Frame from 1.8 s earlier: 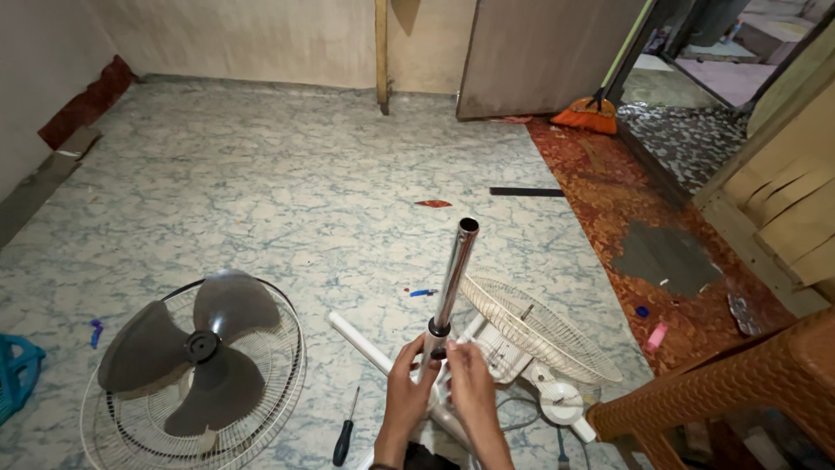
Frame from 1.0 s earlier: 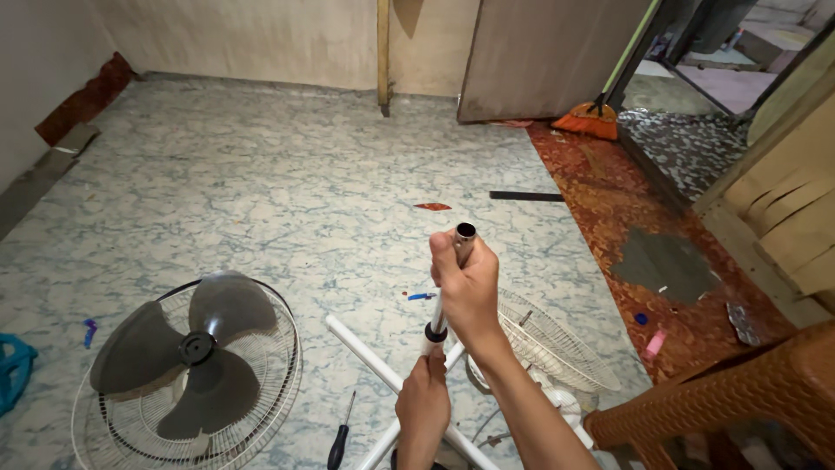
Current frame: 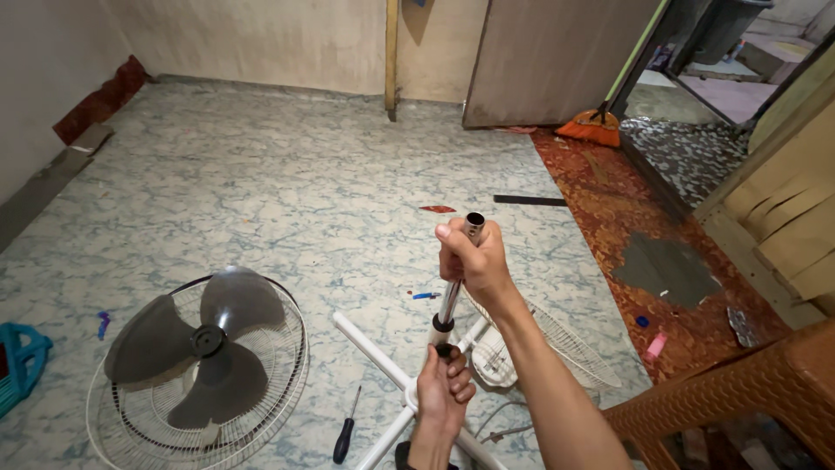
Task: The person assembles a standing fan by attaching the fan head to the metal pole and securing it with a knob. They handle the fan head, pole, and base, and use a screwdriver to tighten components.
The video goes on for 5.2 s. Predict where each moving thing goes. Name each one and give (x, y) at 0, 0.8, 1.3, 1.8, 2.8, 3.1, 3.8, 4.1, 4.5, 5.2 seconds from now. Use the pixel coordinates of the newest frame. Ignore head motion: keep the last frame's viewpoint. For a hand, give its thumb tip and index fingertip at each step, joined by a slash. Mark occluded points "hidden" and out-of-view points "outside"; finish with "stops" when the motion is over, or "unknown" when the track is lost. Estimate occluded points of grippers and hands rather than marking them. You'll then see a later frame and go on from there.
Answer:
chrome inner fan pole: (461, 269) (456, 270) (456, 270) (456, 270) (453, 275) (452, 276) (451, 288) (448, 291) stops
right hand: (442, 228)/(464, 255) (437, 235)/(447, 256) (443, 217)/(451, 259) (446, 215)/(447, 256) (438, 227)/(448, 267) (437, 230)/(448, 270) (430, 258)/(441, 289) (426, 269)/(437, 295) (425, 277)/(433, 299) (422, 282)/(428, 299)

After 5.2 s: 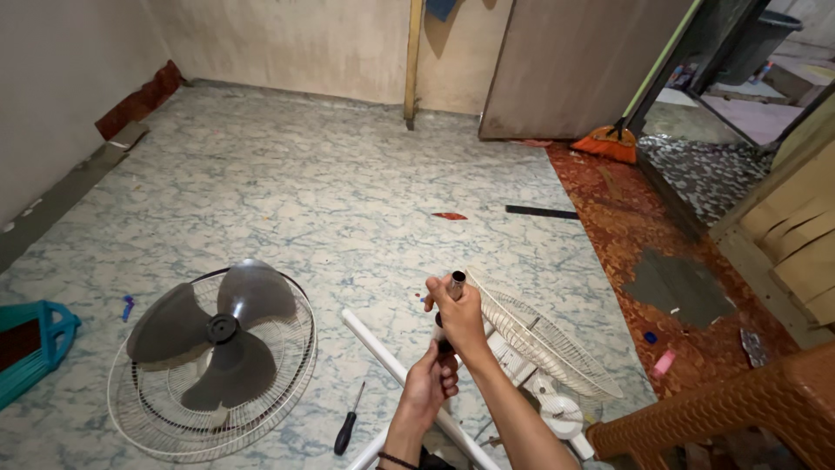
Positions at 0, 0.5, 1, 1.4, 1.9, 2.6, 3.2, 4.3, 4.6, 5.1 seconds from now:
chrome inner fan pole: (451, 296) (451, 300) (453, 301) (454, 305) (452, 313) (449, 316) (449, 319) (455, 305) (451, 315) (450, 314)
left hand: (431, 340)/(446, 361) (430, 344)/(443, 357) (440, 345)/(455, 357) (432, 346)/(459, 355) (439, 343)/(458, 358) (436, 340)/(458, 354) (434, 340)/(459, 355) (435, 344)/(460, 356) (437, 344)/(461, 356) (456, 353)/(455, 361)
right hand: (430, 280)/(435, 298) (429, 288)/(434, 307) (433, 289)/(438, 308) (451, 299)/(445, 292) (447, 313)/(444, 305) (444, 320)/(439, 309) (441, 322)/(438, 307) (457, 299)/(450, 286) (451, 317)/(444, 308) (448, 318)/(440, 308)

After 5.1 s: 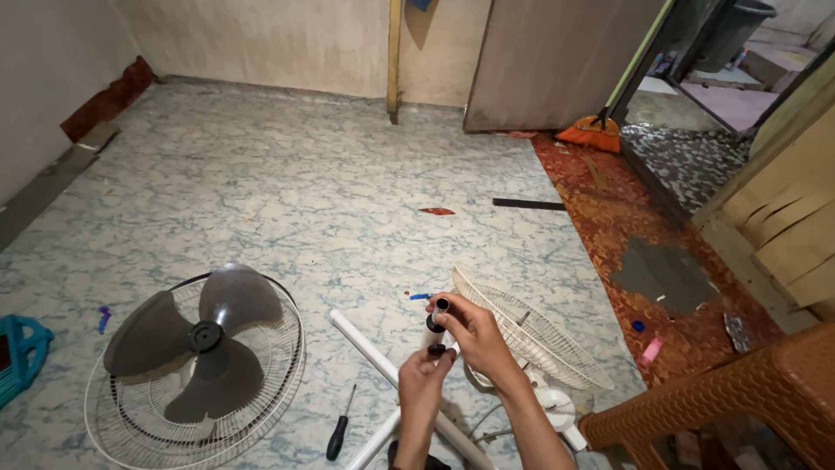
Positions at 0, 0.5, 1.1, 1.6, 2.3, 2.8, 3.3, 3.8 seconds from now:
left hand: (447, 352)/(447, 360) (430, 341)/(452, 355) (429, 337)/(454, 352) (432, 339)/(447, 357) (429, 338)/(443, 355) (431, 335)/(445, 354) (431, 341)/(443, 356) (410, 357)/(447, 375)
right hand: (437, 318)/(429, 308) (442, 316)/(434, 306) (440, 315)/(431, 309) (438, 317)/(427, 304) (444, 311)/(431, 297) (443, 311)/(431, 297) (442, 320)/(432, 300) (468, 347)/(461, 341)

